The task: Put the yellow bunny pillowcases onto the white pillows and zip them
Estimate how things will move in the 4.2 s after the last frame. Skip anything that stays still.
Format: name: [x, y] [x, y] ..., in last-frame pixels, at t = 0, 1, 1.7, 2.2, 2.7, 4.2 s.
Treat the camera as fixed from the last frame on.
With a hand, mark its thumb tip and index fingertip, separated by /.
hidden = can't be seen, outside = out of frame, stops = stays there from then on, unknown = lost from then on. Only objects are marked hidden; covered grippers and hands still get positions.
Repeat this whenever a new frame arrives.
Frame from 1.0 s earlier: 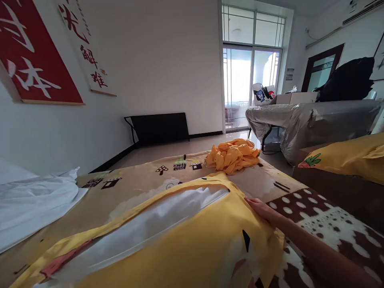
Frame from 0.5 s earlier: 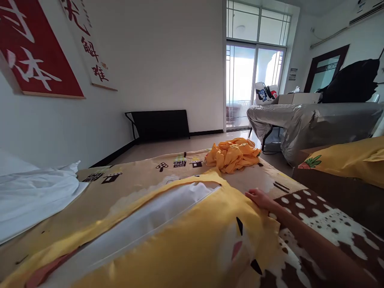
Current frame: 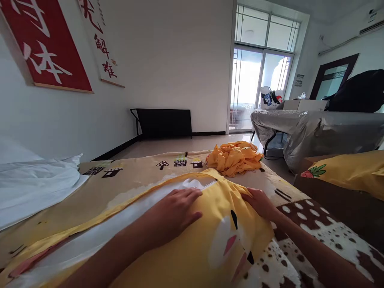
yellow bunny pillowcase: [180, 248] [187, 237] [164, 192] [179, 182] [184, 182] [180, 189]
white pillow: [120, 226] [144, 209] [158, 218] [171, 208] [177, 209] [175, 213]
left hand: [196, 210]/[198, 198] [184, 219]/[168, 231] unknown
right hand: [240, 194]/[243, 201] [203, 216]/[198, 197] [211, 204]/[215, 201] [240, 232]/[245, 224] [252, 207]/[255, 214] [258, 205]/[252, 202]

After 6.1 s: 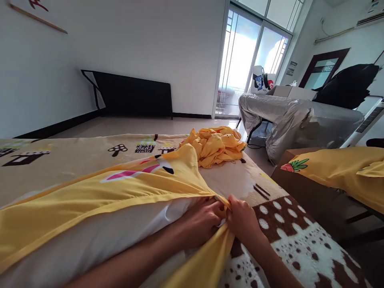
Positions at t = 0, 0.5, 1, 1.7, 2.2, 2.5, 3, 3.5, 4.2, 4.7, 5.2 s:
yellow bunny pillowcase: [123, 196] [114, 196] [115, 197] [113, 199] [116, 197] [112, 199] [112, 200] [106, 202] [107, 204] [110, 205] [113, 202]
white pillow: [114, 232] [103, 236] [105, 238] [105, 238] [108, 236] [105, 240] [102, 240] [95, 246] [91, 253] [103, 249] [116, 241]
left hand: [222, 226]/[221, 229] [222, 211]/[229, 211] [224, 212]/[230, 216] [225, 217]/[228, 224] [224, 218]/[231, 213] [223, 214]/[227, 207] [217, 212]/[226, 210] [218, 212]/[225, 213] [220, 209]/[228, 204] [222, 205]/[231, 207] [221, 208]/[221, 213]
right hand: [231, 209]/[228, 210] [222, 199]/[222, 199] [229, 205]/[224, 206] [222, 203]/[223, 208] [221, 202]/[219, 207] [226, 206]/[223, 210] [220, 203]/[220, 205] [219, 201]/[219, 202] [222, 201]/[222, 202] [221, 200]/[221, 200] [222, 202]/[219, 202]

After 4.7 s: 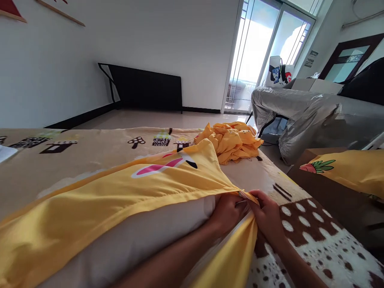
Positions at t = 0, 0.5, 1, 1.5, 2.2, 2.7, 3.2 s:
yellow bunny pillowcase: [141, 194] [143, 192] [148, 192] [145, 192] [146, 192] [144, 191] [152, 180]
white pillow: [138, 236] [148, 229] [156, 225] [153, 226] [154, 226] [152, 224] [160, 214]
left hand: [249, 203]/[256, 204] [245, 205]/[245, 210] [249, 206]/[251, 213] [253, 212]/[253, 218] [256, 201]/[257, 207] [255, 210]/[258, 206] [256, 232]/[266, 229]
right hand: [247, 198]/[245, 197] [248, 199]/[243, 199] [244, 198]/[243, 200] [244, 198]/[244, 201] [256, 189]/[254, 190] [247, 203]/[253, 210] [253, 198]/[261, 205]

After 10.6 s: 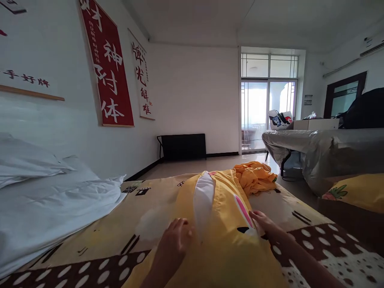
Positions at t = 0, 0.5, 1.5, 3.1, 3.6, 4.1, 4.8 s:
yellow bunny pillowcase: [213, 232] [214, 221] [204, 221] [203, 260] [216, 241] [224, 233] [214, 209]
white pillow: [203, 200] [199, 195] [201, 187] [183, 233] [202, 210] [219, 212] [200, 225]
right hand: [251, 211]/[251, 217] [234, 215]/[233, 207] [220, 230]/[222, 216] [258, 214]/[258, 221] [281, 224]/[291, 237] [252, 187]/[252, 188] [234, 219]/[233, 207]

